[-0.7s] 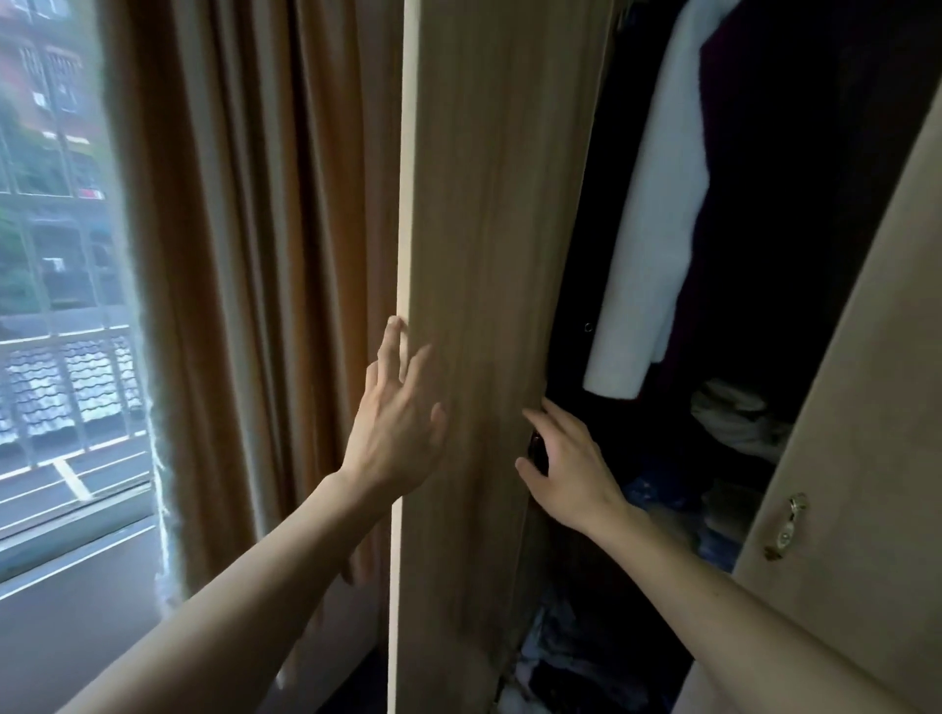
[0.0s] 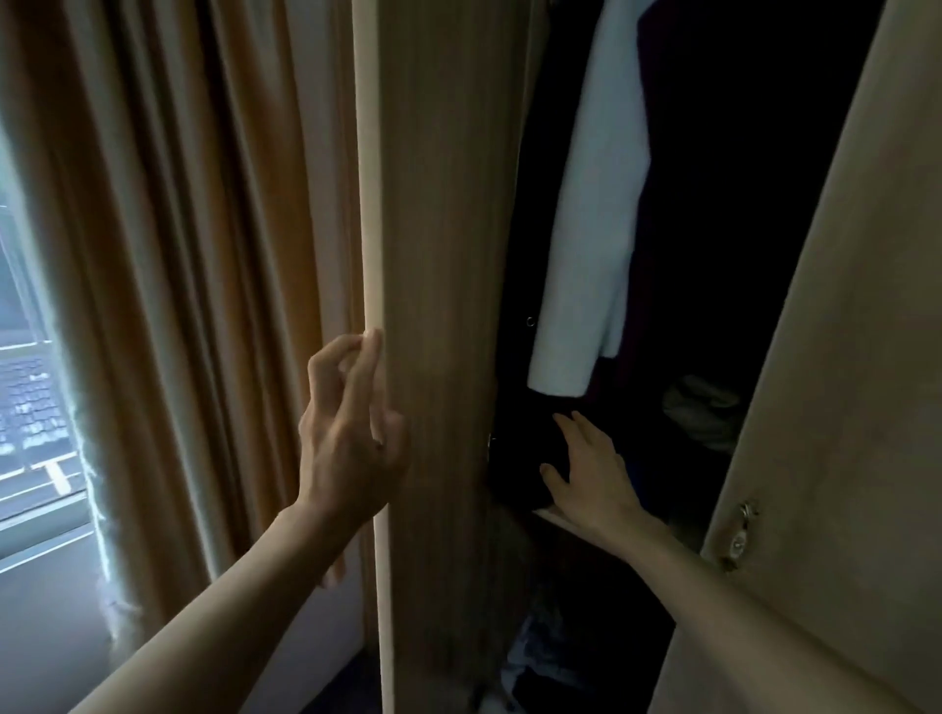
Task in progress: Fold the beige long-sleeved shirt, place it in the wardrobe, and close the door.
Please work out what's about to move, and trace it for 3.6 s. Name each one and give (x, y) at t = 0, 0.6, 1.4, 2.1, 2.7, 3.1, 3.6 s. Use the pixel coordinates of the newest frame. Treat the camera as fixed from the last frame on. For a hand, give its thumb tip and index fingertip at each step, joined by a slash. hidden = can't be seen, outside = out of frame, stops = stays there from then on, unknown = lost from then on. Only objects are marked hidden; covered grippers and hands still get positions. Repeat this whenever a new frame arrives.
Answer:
light wood wardrobe door with metal handle: (437, 353) (572, 340) (658, 324) (671, 302) (665, 301) (663, 309) (656, 327)
left hand: (384, 397)/(372, 331) (583, 413)/(591, 359) (684, 411)/(704, 349) (705, 412)/(751, 342) (722, 403)/(760, 337) (722, 403)/(770, 330) (725, 458)/(750, 386)
right hand: (542, 460)/(559, 409) (623, 424)/(639, 366) (739, 419)/(773, 350) (765, 425)/(820, 355) (772, 426)/(818, 358) (782, 430)/(816, 362) (788, 445)/(816, 382)

